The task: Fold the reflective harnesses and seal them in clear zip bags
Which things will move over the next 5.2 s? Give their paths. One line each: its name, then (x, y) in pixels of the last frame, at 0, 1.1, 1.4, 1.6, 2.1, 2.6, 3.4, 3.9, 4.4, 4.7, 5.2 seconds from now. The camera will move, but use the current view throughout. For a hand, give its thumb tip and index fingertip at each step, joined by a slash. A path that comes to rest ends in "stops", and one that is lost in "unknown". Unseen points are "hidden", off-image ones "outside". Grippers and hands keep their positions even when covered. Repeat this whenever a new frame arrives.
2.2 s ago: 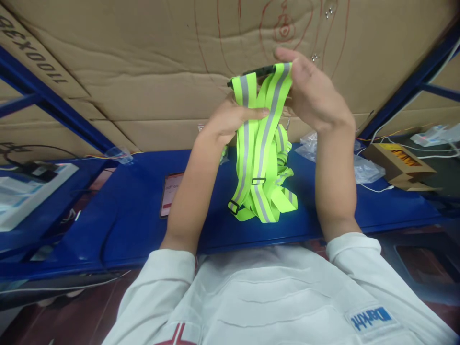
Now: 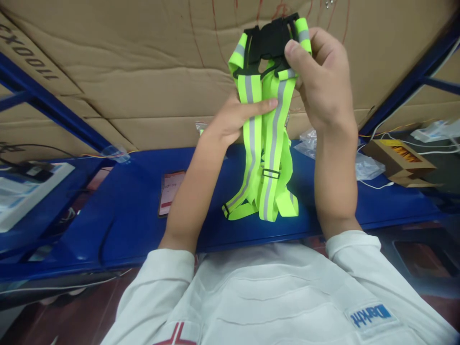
neon yellow reflective harness: (266, 115) (256, 126) (259, 121) (261, 118) (260, 118) (264, 116) (250, 114) (256, 118) (261, 110) (274, 92) (282, 95)
left hand: (280, 103)/(277, 88) (266, 77)/(271, 98) (271, 83)/(276, 98) (263, 79)/(279, 95) (241, 53)/(284, 78) (271, 92)/(279, 97) (249, 63)/(270, 74) (270, 97)/(277, 102) (256, 90)/(267, 112) (272, 126)/(274, 127) (269, 127)/(278, 118)

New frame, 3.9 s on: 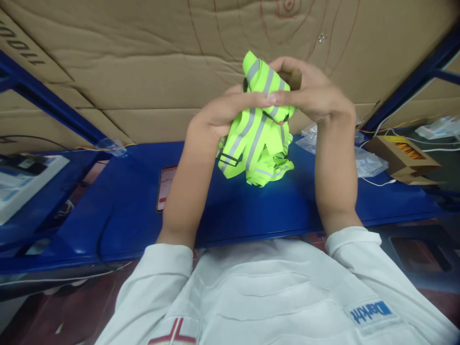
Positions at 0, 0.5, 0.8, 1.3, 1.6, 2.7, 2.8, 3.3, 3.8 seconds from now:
neon yellow reflective harness: (259, 110) (265, 101) (280, 81) (288, 85) (285, 84) (273, 96) (271, 100) (268, 99) (257, 84)
left hand: (274, 88)/(282, 94) (260, 79)/(271, 104) (277, 119)/(277, 120) (273, 119)/(283, 110) (297, 111)/(300, 111) (281, 95)/(287, 95) (278, 86)/(282, 88) (256, 38)/(283, 47) (241, 74)/(266, 26)
right hand: (262, 92)/(263, 83) (276, 97)/(278, 64) (301, 55)/(298, 47) (304, 59)/(301, 48) (287, 75)/(282, 47) (280, 81)/(262, 59) (279, 85)/(258, 70) (274, 82)/(250, 66) (297, 30)/(288, 17)

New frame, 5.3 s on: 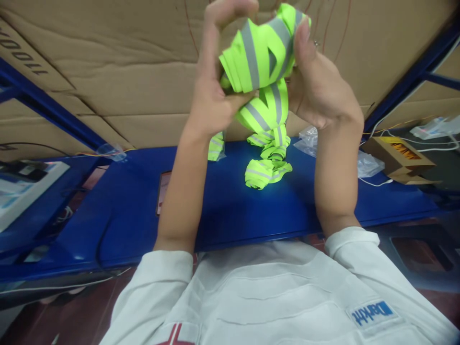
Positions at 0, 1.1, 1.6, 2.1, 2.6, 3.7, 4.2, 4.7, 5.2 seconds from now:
neon yellow reflective harness: (262, 62) (265, 54) (259, 63) (265, 63) (251, 62) (254, 59) (256, 57) (223, 46) (239, 59)
clear zip bag: (310, 138) (310, 138) (310, 138) (310, 138) (310, 138) (310, 138) (310, 138) (327, 134) (264, 103)

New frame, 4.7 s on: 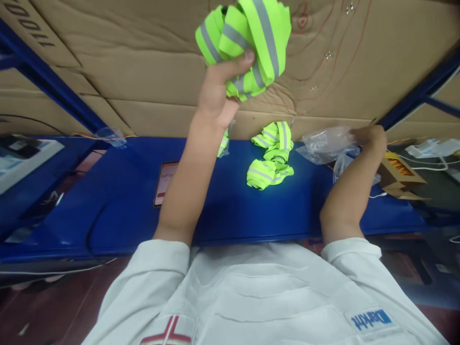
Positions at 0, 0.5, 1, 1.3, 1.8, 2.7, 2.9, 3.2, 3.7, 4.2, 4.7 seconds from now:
neon yellow reflective harness: (246, 43) (258, 58) (256, 68) (227, 47) (271, 80) (258, 80) (252, 74) (242, 60) (240, 53) (248, 62) (268, 84)
clear zip bag: (329, 142) (278, 104) (260, 122) (248, 147) (259, 125) (298, 37) (296, 30) (294, 13) (280, 12) (261, 12) (309, 18)
left hand: (254, 54)/(252, 37) (265, 60)/(265, 41) (253, 70)/(258, 47) (225, 51)/(230, 19) (276, 81)/(281, 65) (272, 81)/(261, 52) (268, 75)/(253, 32) (258, 62)/(246, 25) (260, 58)/(240, 13) (261, 80)/(242, 36) (269, 94)/(276, 46)
right hand: (354, 115)/(357, 117) (304, 43)/(296, 79) (273, 88)/(274, 72) (263, 123)/(261, 111) unknown

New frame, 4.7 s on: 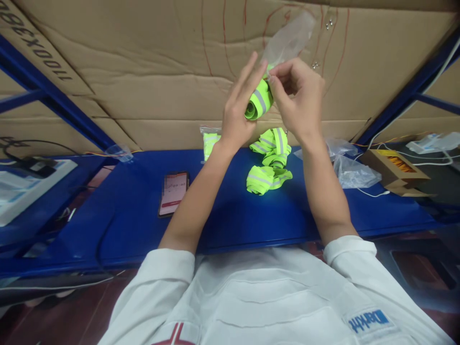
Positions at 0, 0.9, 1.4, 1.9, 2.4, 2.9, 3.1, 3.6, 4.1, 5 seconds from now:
neon yellow reflective harness: (259, 97) (246, 80) (256, 81) (259, 76) (268, 71) (271, 68) (274, 68) (280, 58) (269, 49) (228, 57)
clear zip bag: (287, 41) (288, 34) (301, 37) (275, 43) (269, 35) (248, 30) (243, 31) (259, 30) (249, 32) (214, 41)
left hand: (260, 106)/(264, 64) (259, 96)/(248, 56) (258, 104)/(252, 43) (266, 106)/(260, 48) (259, 101)/(252, 26) (248, 87)/(258, 59) (253, 96)/(262, 66) (260, 81)/(268, 81) (230, 44)/(241, 41) (240, 57)/(203, 26)
right hand: (271, 75)/(267, 84) (253, 89)/(259, 80) (261, 76)/(267, 78) (252, 79)/(262, 79) (268, 77)/(279, 64) (268, 79)/(281, 63) (262, 85)/(280, 65) (278, 69)/(290, 58) (275, 73)/(286, 50) (257, 81)/(244, 69)

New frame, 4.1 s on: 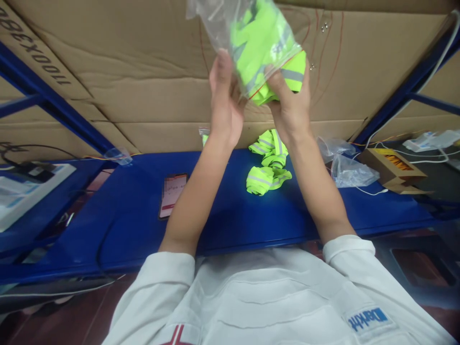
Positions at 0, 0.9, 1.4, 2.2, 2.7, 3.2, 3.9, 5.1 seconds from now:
neon yellow reflective harness: (266, 53) (226, 61) (241, 61) (236, 66) (254, 80) (273, 93) (253, 122) (266, 151)
clear zip bag: (246, 36) (212, 46) (238, 54) (235, 64) (254, 78) (273, 91) (253, 116) (266, 147)
left hand: (228, 49)/(239, 45) (237, 61)/(201, 31) (264, 72)/(262, 65) (242, 62)/(256, 78) (260, 68)/(272, 91) (274, 128)/(268, 41) (256, 73)/(252, 74) (278, 131)/(280, 118)
right hand: (272, 76)/(283, 53) (255, 84)/(242, 73) (272, 79)/(265, 57) (247, 77)/(253, 100) (271, 86)/(266, 73) (294, 61)/(295, 76) (271, 115)/(262, 101) (277, 120)/(277, 118)

